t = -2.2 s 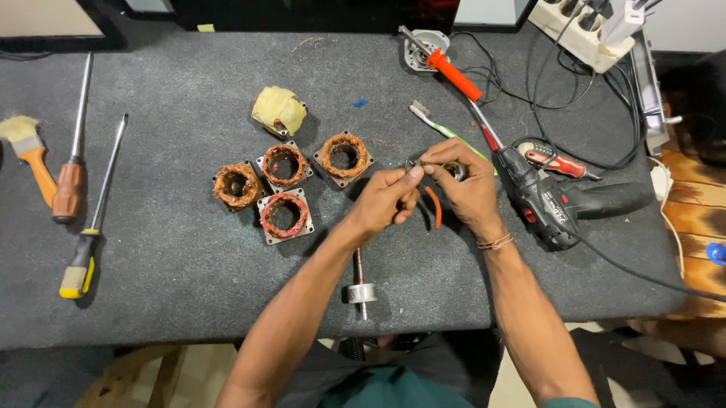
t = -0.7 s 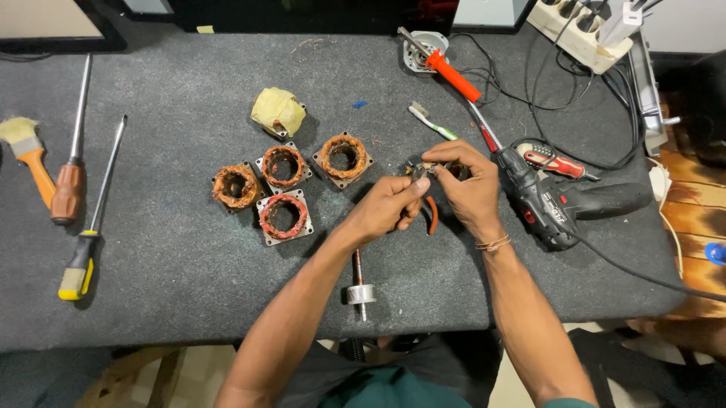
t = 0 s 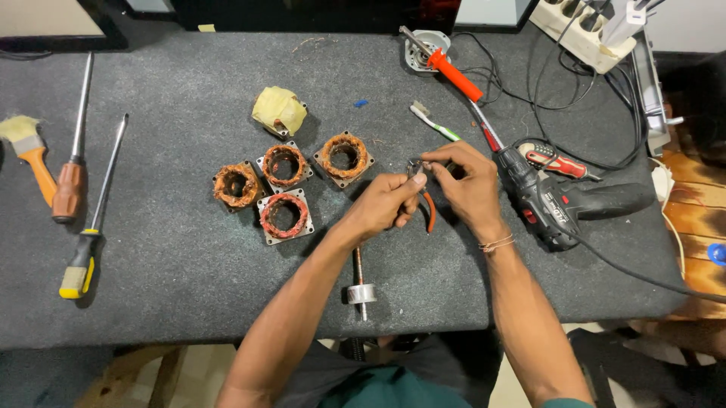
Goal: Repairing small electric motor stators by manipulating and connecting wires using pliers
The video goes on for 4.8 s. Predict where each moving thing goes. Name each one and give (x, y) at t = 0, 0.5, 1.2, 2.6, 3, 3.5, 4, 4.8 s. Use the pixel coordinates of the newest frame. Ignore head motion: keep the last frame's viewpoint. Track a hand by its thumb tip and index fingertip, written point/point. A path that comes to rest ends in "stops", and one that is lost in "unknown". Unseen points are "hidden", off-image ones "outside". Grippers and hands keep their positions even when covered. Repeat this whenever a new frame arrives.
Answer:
small round metal motor end cap: (453, 169) (471, 166) (443, 158) (423, 175) (427, 172) (427, 173) (423, 174) (420, 173)
left hand: (422, 178)/(410, 203) (415, 171)/(405, 198) (431, 174)/(413, 205) (434, 182)/(420, 209) stops
right hand: (424, 164)/(423, 156) (448, 149)/(448, 136) (437, 177)/(431, 137) (420, 191)/(409, 152) (425, 186)/(415, 149) (423, 185)/(412, 151) stops

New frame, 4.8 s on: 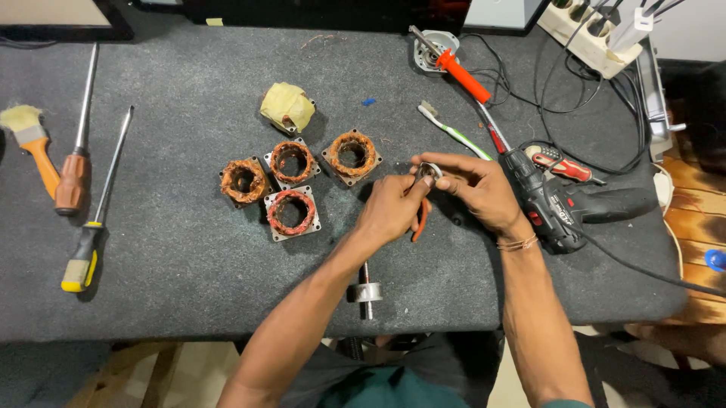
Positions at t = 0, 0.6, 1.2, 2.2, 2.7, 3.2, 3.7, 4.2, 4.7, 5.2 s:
left hand: (431, 183)/(429, 212) (439, 191)/(426, 216) (440, 190)/(425, 217) (435, 187)/(427, 208) (440, 192)/(427, 213) (436, 190)/(423, 211) (430, 187)/(424, 208) (440, 196)/(427, 215) stops

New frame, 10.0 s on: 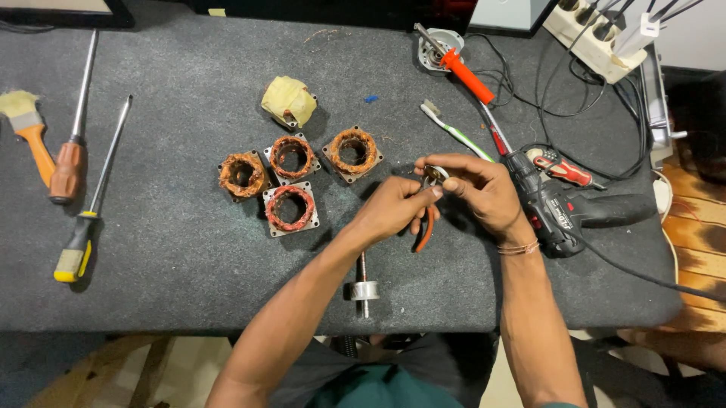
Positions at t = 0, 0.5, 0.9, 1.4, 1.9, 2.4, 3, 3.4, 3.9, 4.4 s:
orange-handled pliers: (425, 210) (427, 212) (432, 205) (437, 197) (444, 200) (442, 202) (433, 201) (432, 197) (435, 202) (434, 204)
left hand: (439, 191)/(428, 215) (440, 194)/(430, 217) (442, 195)/(429, 216) (442, 186)/(442, 205) (437, 178)/(447, 207) (436, 181)/(444, 207) (430, 179)/(431, 203) (430, 174)/(430, 198) (434, 179)/(433, 204) (435, 185)/(434, 208)
right hand: (438, 181)/(427, 156) (445, 178)/(433, 153) (444, 177)/(432, 155) (457, 174)/(444, 148) (453, 179)/(440, 156) (449, 182)/(440, 164) (442, 179)/(437, 162) (438, 180)/(434, 160) (442, 177)/(436, 153) (443, 176)/(435, 155)

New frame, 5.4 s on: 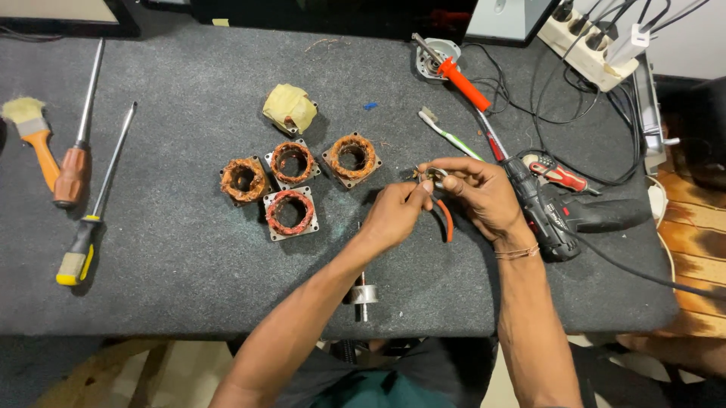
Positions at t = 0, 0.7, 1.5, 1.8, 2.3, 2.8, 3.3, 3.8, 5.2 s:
orange-handled pliers: (430, 203) (429, 212) (424, 213) (426, 223) (422, 218) (424, 218) (425, 217) (417, 211) (418, 213)
small round metal motor end cap: (437, 176) (430, 179) (433, 181) (432, 187) (426, 187) (431, 181) (431, 183) (430, 180) (423, 187)
right hand: (436, 179)/(431, 160) (431, 183)/(424, 164) (435, 185)/(427, 165) (432, 189)/(421, 169) (427, 192)/(419, 170) (433, 189)/(427, 168) (432, 191)/(427, 170) (435, 183)/(429, 165) (434, 176)/(419, 167)

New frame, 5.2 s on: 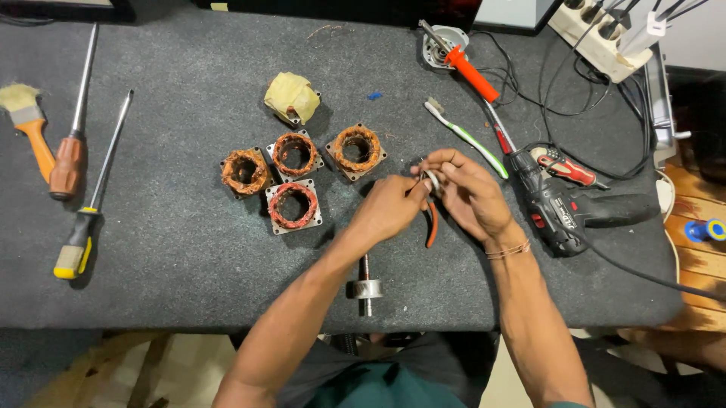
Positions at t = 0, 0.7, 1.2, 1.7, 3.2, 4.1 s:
orange-handled pliers: (424, 206) (435, 209) (451, 201) (451, 223) stops
small round metal motor end cap: (430, 180) (470, 161) (475, 159) (458, 170) (459, 181) (457, 182)
left hand: (428, 186)/(428, 212) (442, 187)/(431, 214) (451, 174)/(435, 205) (467, 196)/(450, 220) (467, 205)/(449, 225) (468, 205)/(450, 223)
right hand: (442, 169)/(426, 159) (461, 153)/(456, 146) (486, 150)/(466, 132) (465, 156)/(448, 141) (463, 176)/(440, 164) (462, 188)/(440, 161)

